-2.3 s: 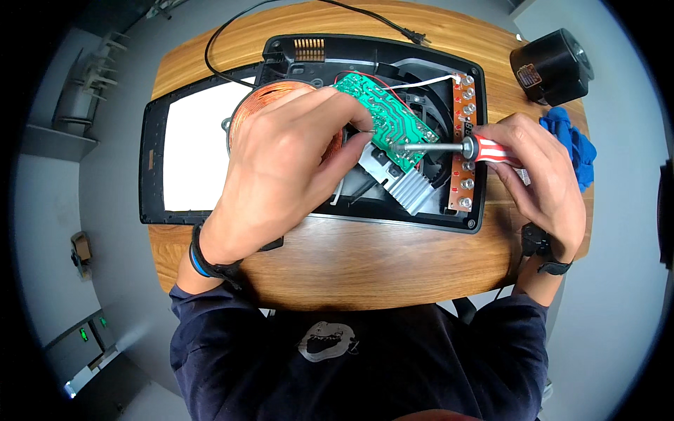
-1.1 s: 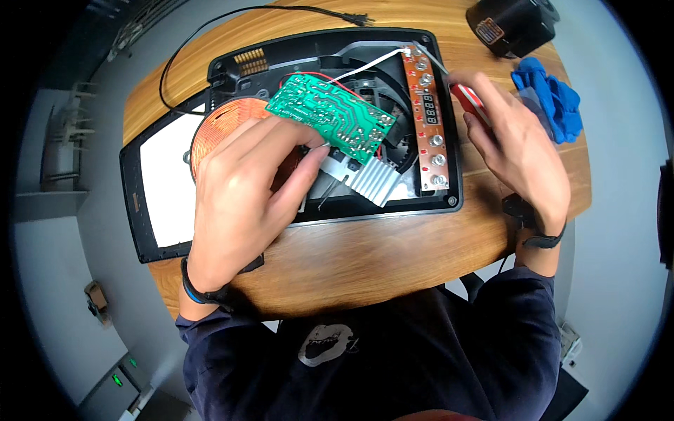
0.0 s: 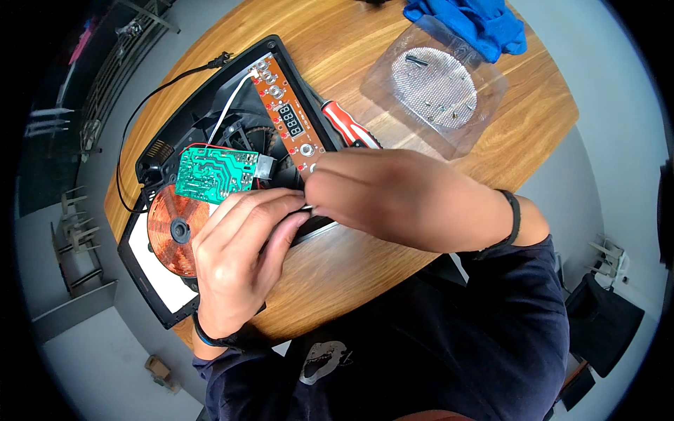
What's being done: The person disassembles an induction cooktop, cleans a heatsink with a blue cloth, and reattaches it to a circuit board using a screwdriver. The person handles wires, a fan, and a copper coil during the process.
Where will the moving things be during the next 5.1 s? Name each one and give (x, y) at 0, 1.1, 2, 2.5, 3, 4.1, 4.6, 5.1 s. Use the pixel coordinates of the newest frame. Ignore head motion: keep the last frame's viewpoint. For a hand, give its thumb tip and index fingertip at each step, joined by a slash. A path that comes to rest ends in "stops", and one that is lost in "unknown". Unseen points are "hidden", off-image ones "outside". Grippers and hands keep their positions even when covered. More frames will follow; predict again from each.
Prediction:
screwdriver with stars-and-stripes handle: (341, 122) (341, 122) (341, 122) (341, 122) (341, 122) (335, 55) (240, 154) (254, 155)
small brass screw: hidden hidden hidden (253, 220) hidden (203, 212) (198, 206) (205, 207)
left hand: (296, 219)/(291, 203) (259, 203)/(259, 188) (249, 213)/(241, 197) (250, 233)/(241, 214) (238, 231)/(231, 222) (198, 225)/(192, 218) (194, 222)/(191, 213) (199, 221)/(196, 213)
right hand: (343, 216)/(331, 197) (459, 115)/(458, 98) (365, 130)/(363, 117) (265, 228)/(260, 211) (256, 205)/(253, 181) (354, 60)/(350, 17) (285, 149)/(254, 115) (300, 152)/(266, 119)

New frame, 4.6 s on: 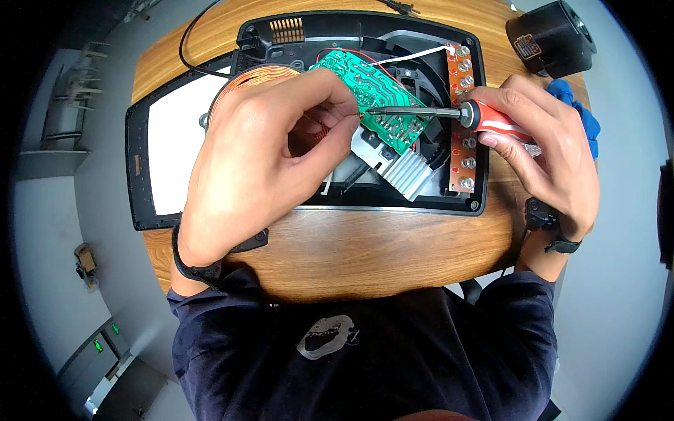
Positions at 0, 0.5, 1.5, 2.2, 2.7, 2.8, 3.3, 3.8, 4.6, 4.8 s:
screwdriver with stars-and-stripes handle: (476, 116) (470, 122) (463, 123) (460, 127) (458, 128) (458, 128) (458, 128) (459, 128) (470, 131) (463, 130)
small brass screw: (362, 114) (363, 119) (360, 119) (358, 122) (355, 121) (355, 121) (352, 119) (353, 119) (378, 132) (374, 135)
left hand: (339, 126)/(341, 113) (342, 128)/(341, 117) (343, 127)/(340, 115) (341, 129)/(338, 117) (340, 128)/(337, 115) (339, 129)/(336, 115) (337, 131)/(337, 113) (337, 132)/(339, 112) (318, 183)/(361, 137) (320, 186)/(363, 139)
right hand: (485, 137)/(478, 93) (482, 145)/(475, 101) (477, 144)/(467, 102) (471, 151)/(465, 105) (465, 153)/(466, 110) (464, 154)/(467, 110) (465, 154)/(470, 112) (465, 154)/(470, 112) (495, 154)/(492, 113) (497, 147)/(487, 109)

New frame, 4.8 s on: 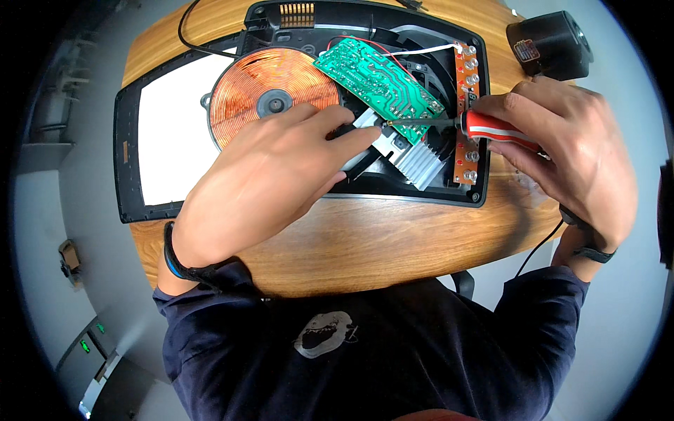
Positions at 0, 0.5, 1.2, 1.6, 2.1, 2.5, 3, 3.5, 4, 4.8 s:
screwdriver with stars-and-stripes handle: (477, 124) (473, 124) (470, 122) (463, 119) (461, 116) (451, 109) (436, 98) (447, 99) (461, 101) (459, 83)
left hand: (327, 174)/(375, 128) (329, 176)/(368, 135) (349, 162)/(368, 120) (361, 149)/(375, 117) (360, 138)/(383, 108) (362, 137)/(381, 109) (365, 142)/(382, 109) (372, 132)/(372, 105) (372, 124)/(377, 103) (379, 149)/(386, 104)
right hand: (504, 142)/(497, 107) (511, 136)/(487, 98) (507, 132)/(485, 92) (504, 126)/(482, 89) (497, 125)/(477, 88) (493, 116)/(466, 81) (487, 100)/(452, 68) (510, 103)/(477, 69) (513, 120)/(492, 64) (501, 102)/(495, 38)

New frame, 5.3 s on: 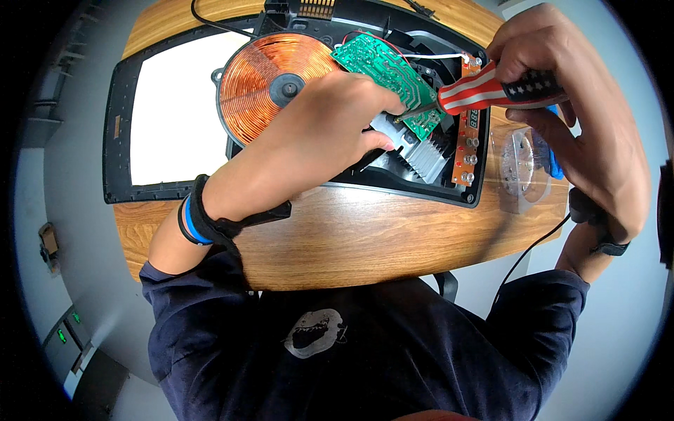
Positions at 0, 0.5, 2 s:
right hand: (509, 111)/(514, 56) (509, 109)/(517, 54) (515, 118)/(529, 63)

